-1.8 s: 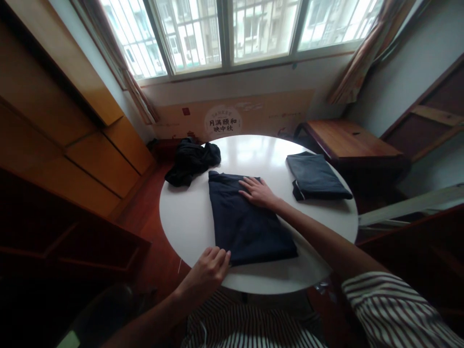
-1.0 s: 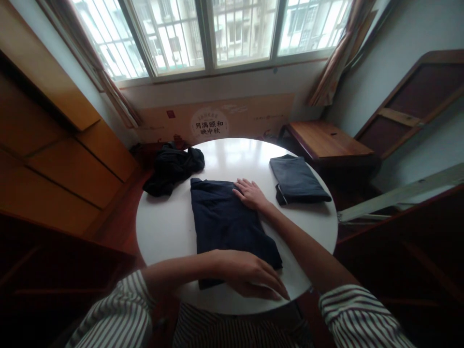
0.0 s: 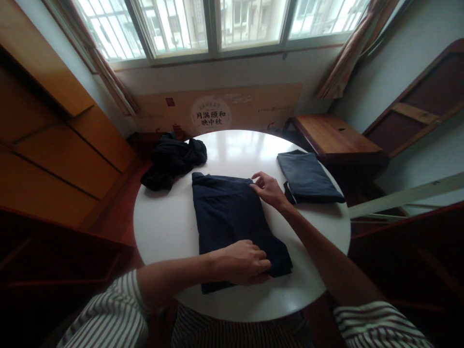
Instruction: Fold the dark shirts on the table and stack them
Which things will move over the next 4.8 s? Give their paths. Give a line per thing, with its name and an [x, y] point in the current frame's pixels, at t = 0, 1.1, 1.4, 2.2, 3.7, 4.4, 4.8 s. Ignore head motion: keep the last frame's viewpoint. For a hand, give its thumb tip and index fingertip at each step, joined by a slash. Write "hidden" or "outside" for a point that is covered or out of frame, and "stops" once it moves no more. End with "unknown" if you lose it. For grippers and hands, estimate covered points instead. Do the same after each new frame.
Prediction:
navy blue garment: [233, 224] [236, 230] [237, 229] hidden [241, 226] [240, 170] [243, 212]
right hand: [251, 186]/[250, 182] [246, 188]/[252, 177] [243, 192]/[252, 175] unknown

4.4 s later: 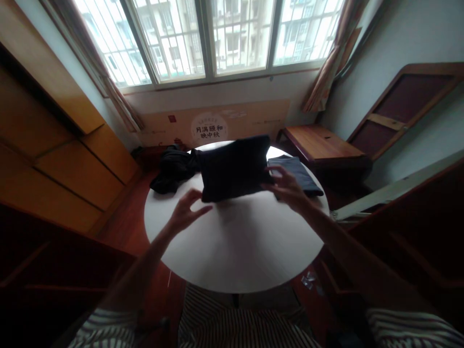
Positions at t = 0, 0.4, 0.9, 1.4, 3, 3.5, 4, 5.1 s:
navy blue garment: [234, 170] [239, 207] [234, 199] [229, 201] [235, 204] [235, 186] [239, 211] [242, 214]
left hand: [211, 209]/[203, 197] [228, 230]/[219, 205] [218, 184]/[214, 184] [215, 200]/[208, 194] [220, 189]/[216, 186] [213, 206]/[219, 200] [226, 233]/[228, 227] [227, 203]/[230, 196]
right hand: [261, 188]/[265, 172] [260, 212]/[275, 190] [251, 195]/[257, 181] [231, 198]/[227, 186] [246, 198]/[244, 182] [266, 191]/[257, 192] [262, 210]/[252, 209] [259, 202]/[262, 196]

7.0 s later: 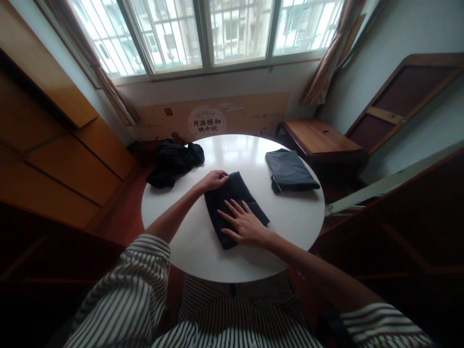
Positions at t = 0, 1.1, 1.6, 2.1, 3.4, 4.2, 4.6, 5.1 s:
navy blue garment: [233, 203] [233, 211] [233, 212] [228, 200] [232, 210] [293, 159] [291, 166] [291, 168]
left hand: [231, 179]/[228, 180] [213, 183]/[213, 187] [214, 183]/[215, 187] [214, 182]/[214, 187] [219, 188]/[214, 186] [279, 176]/[274, 172] [285, 181]/[270, 173] [285, 187]/[285, 181]
right hand: [223, 232]/[217, 211] [224, 190]/[223, 180] [226, 190]/[222, 179] [224, 240]/[210, 225] [231, 188]/[241, 170] [298, 131]/[298, 128] [291, 148]/[293, 150] [269, 164]/[267, 156]

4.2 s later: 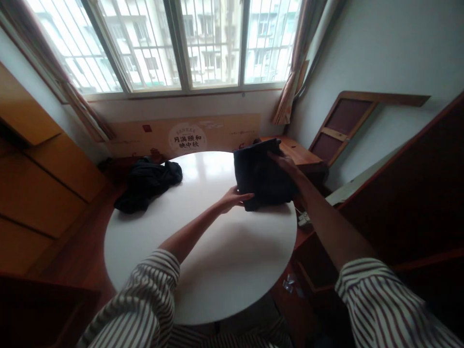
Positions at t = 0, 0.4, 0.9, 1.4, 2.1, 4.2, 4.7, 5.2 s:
black polo shirt with striped sleeve: [163, 175] [163, 175] [163, 175] [163, 175] [163, 175] [213, 189] [208, 196] [207, 196]
crumpled black garment: [138, 189] [138, 189] [138, 189] [138, 189] [138, 189] hidden [129, 183] [138, 199]
left hand: [253, 193]/[250, 188] [260, 196]/[247, 188] [261, 202]/[261, 196] stops
right hand: [266, 151]/[266, 147] [263, 165]/[266, 165] [246, 180]/[243, 172] [256, 170]/[256, 164] [242, 177]/[246, 169] [226, 200]/[224, 184] [217, 209]/[219, 185] [220, 208]/[217, 196]

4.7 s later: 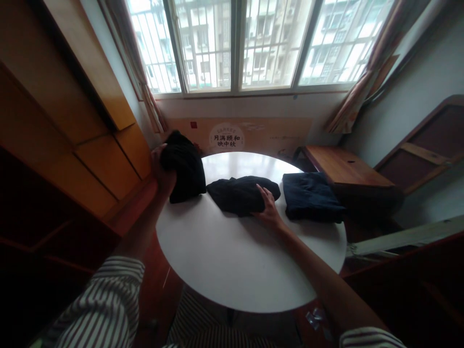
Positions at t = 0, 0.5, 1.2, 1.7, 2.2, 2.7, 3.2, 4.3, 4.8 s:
black polo shirt with striped sleeve: [241, 195] [240, 196] [261, 254] [264, 238] [258, 242] [256, 248] [254, 246] [255, 240] [249, 223]
crumpled black garment: [184, 168] [184, 183] [189, 178] stops
left hand: [174, 163]/[175, 151] [205, 192]/[208, 179] [241, 221]/[251, 201] [225, 180]/[230, 181] [238, 192]/[233, 190] [238, 199]/[240, 195] [242, 200]/[243, 195] [229, 180]/[233, 184] [228, 185]/[227, 189]
right hand: [250, 210]/[256, 187] [254, 209]/[252, 197] unknown

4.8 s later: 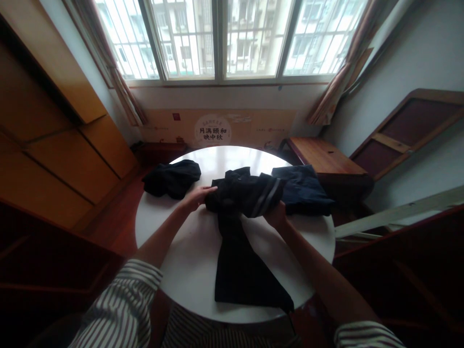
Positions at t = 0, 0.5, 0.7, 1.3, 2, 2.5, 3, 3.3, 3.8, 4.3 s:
black polo shirt with striped sleeve: [239, 220] [235, 218] [234, 215] [234, 179] [243, 201] [233, 206] [226, 209] [225, 211] [217, 211] [226, 234]
left hand: [216, 184]/[216, 188] [209, 181]/[211, 185] [210, 186]/[209, 183] [182, 129]/[180, 116] [226, 203]/[231, 198] [215, 198]/[215, 197] [203, 216]/[201, 208] [197, 216]/[193, 216] [177, 218]/[173, 209] [181, 226]/[179, 223]
right hand: [262, 195]/[255, 195] [285, 190]/[271, 190] [284, 183]/[270, 180] [292, 127]/[293, 115] [254, 217]/[261, 201] [243, 239]/[235, 228] [243, 249]/[244, 249] [245, 269]/[238, 251] [255, 256]/[233, 236] [283, 279]/[273, 272]

